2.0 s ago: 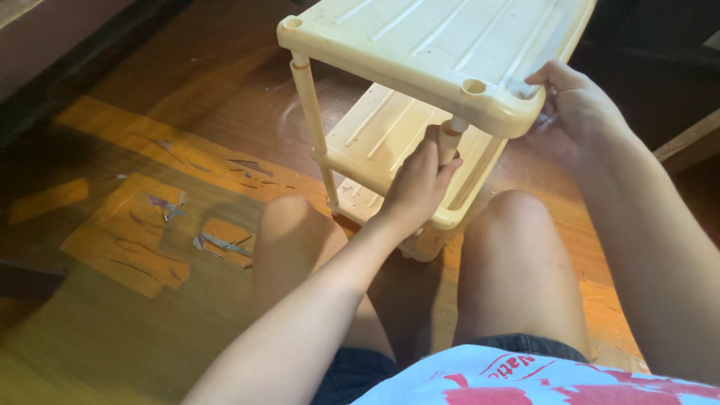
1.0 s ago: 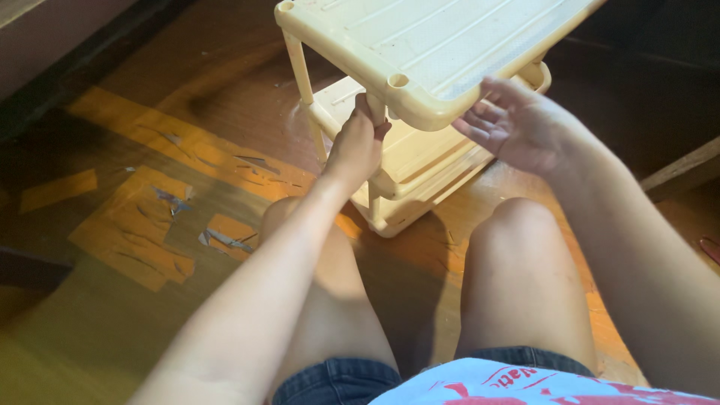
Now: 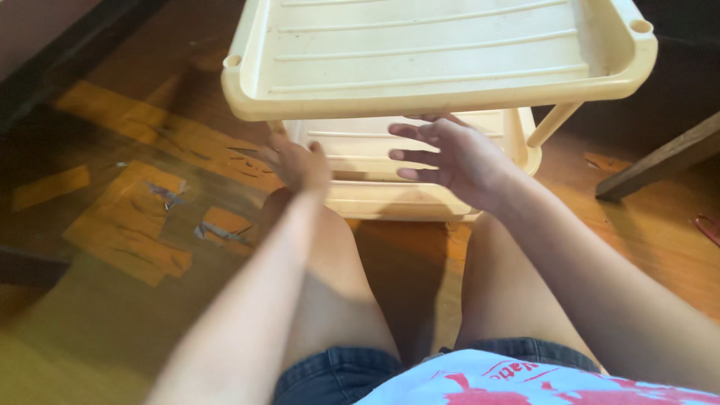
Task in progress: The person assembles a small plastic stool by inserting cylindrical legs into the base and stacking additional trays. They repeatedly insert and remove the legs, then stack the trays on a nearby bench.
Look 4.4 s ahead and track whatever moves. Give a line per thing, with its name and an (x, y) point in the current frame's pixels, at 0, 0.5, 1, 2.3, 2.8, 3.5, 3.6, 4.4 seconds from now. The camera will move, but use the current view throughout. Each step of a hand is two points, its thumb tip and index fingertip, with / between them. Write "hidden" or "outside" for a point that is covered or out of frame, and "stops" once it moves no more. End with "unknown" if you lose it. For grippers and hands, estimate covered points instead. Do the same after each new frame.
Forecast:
cream plastic ribbed tray: (433, 39) (429, 44) (412, 37) (439, 33) (447, 50) (432, 50) (420, 53) (418, 40)
cream plastic tiered rack with tube legs: (399, 146) (401, 145) (396, 138) (415, 118) (414, 170) (420, 178) (420, 173) (417, 172)
left hand: (312, 149)/(283, 141) (446, 103)/(441, 101) (385, 66)/(402, 68) (411, 6)/(435, 28) (350, 72)/(370, 77) (364, 123)/(370, 129) (349, 116)/(358, 124) (330, 85)/(344, 91)
right hand: (426, 128)/(413, 128) (571, 140)/(572, 117) (531, 116)/(534, 107) (494, 103)/(508, 70) (427, 152)/(421, 146) (381, 142)/(385, 146) (372, 138)/(373, 139) (359, 161)/(367, 165)

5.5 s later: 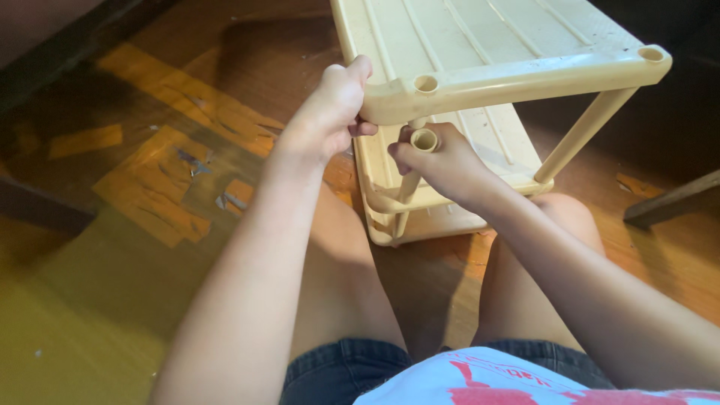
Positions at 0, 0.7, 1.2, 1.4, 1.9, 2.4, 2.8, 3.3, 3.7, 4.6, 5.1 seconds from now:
cream plastic ribbed tray: (478, 39) (475, 55) (440, 42) (435, 47) (455, 53) (456, 51) (456, 52) (454, 49) (459, 51) (450, 54) (445, 59)
cream plastic tiered rack with tube legs: (456, 158) (462, 165) (435, 157) (419, 152) (432, 173) (433, 173) (431, 178) (433, 170) (433, 172) (428, 173) (423, 174)
left hand: (368, 60)/(384, 79) (410, 176)/(413, 172) (368, 147)/(365, 139) (344, 130)/(333, 123) (467, 107)/(468, 118) (480, 105)/(466, 118) (470, 129)/(459, 131) (476, 124)/(463, 131) (480, 125)/(471, 127) (466, 134)/(459, 134) (467, 128)/(459, 128)
right hand: (395, 149)/(400, 160) (577, 157)/(587, 155) (520, 134)/(517, 127) (471, 155)/(461, 158) (463, 143)/(470, 152) (462, 130)/(457, 131) (452, 165)/(463, 169) (457, 132)/(452, 138) (461, 138)/(454, 142) (447, 144)/(441, 151) (446, 144)/(442, 143)

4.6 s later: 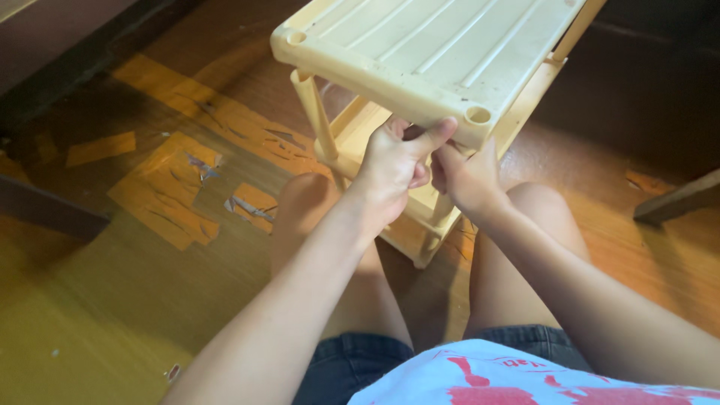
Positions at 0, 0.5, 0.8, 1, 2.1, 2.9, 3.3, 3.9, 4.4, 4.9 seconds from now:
cream plastic ribbed tray: (433, 39) (429, 45) (430, 42) (429, 40) (435, 37) (426, 38) (441, 33) (461, 13) (478, 10) (484, 13)
cream plastic tiered rack with tube legs: (416, 163) (413, 164) (413, 162) (418, 164) (420, 162) (423, 164) (440, 149) (453, 133) (459, 116) (466, 126)
left hand: (449, 123)/(445, 123) (451, 117)/(446, 117) (442, 144)/(441, 123) (410, 106)/(419, 102) (417, 57)/(431, 67) (427, 76)/(441, 81) (408, 60)/(400, 64) (363, 37)/(375, 37) (344, 7)/(370, 14) (370, 125)/(378, 106)
right hand: (435, 133)/(430, 140) (435, 133)/(432, 131) (459, 182)/(445, 148) (459, 176)/(448, 138) (425, 128)/(423, 133) (438, 156)/(442, 155) (414, 151)/(412, 159) (366, 144)/(360, 152) (338, 124)/(338, 136) (419, 86)/(387, 90)

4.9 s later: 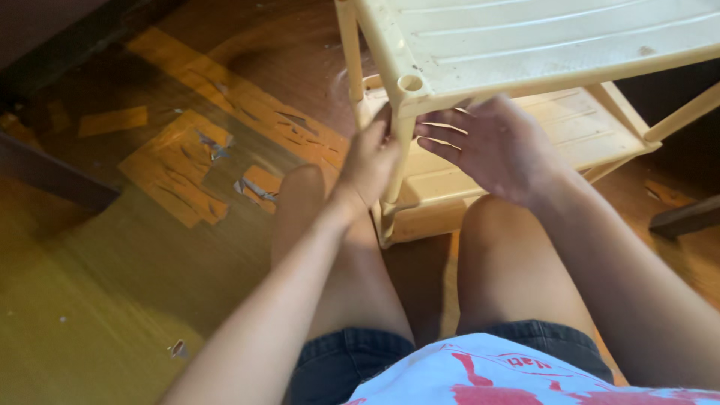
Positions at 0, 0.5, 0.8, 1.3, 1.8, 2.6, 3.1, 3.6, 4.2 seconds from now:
cream plastic ribbed tray: (534, 34) (557, 34) (560, 32) (540, 37) (510, 41) (550, 39) (549, 49) (530, 92) (528, 89)
cream plastic tiered rack with tube legs: (501, 146) (502, 162) (498, 162) (491, 164) (459, 159) (475, 160) (501, 161) (486, 190) (486, 190)
left hand: (401, 135)/(409, 116) (447, 119)/(448, 116) (455, 126)/(454, 120) (496, 132)/(500, 130) (531, 153)/(532, 151) (531, 138)/(525, 148) (537, 153)/(511, 172) (474, 179)/(476, 161) (368, 144)/(390, 140)
right hand: (466, 104)/(429, 104) (518, 92)/(497, 104) (526, 84)/(500, 92) (552, 74)/(528, 75) (572, 74)/(554, 76) (580, 79)/(565, 83) outside/(670, 15) (641, 82)/(623, 95) (660, 97)/(640, 105)

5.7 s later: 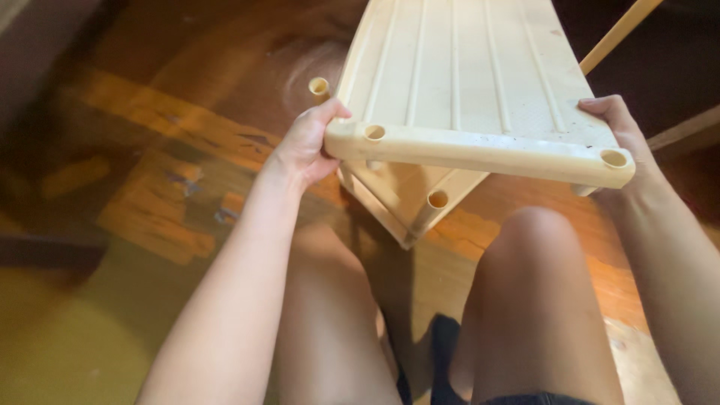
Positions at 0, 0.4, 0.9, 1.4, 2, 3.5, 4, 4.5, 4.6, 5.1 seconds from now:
cream plastic ribbed tray: (467, 79) outside hidden hidden hidden hidden hidden hidden outside outside
left hand: (347, 109)/(365, 105) (297, 19)/(330, 23) unknown
right hand: (586, 102)/(557, 109) outside/(635, 32) unknown

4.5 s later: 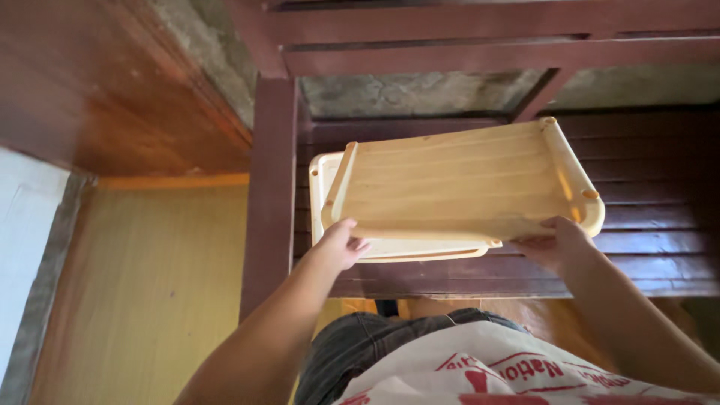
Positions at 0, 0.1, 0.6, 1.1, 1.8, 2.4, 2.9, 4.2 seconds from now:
cream plastic ribbed tray: (456, 183) (448, 179) (422, 174) (422, 169) (378, 257) stops
left hand: (353, 222)/(354, 227) (346, 231)/(346, 234) (335, 230)/(333, 230) (342, 219)/(343, 219) (411, 167)/(417, 162) (524, 213)/(551, 212) (595, 251)/(624, 252) (564, 275)/(587, 299)
right hand: (542, 224)/(527, 226) (532, 220)/(520, 225) (492, 213)/(487, 221) (478, 212)/(468, 216) (538, 170)/(517, 157) outside/(714, 259) outside outside

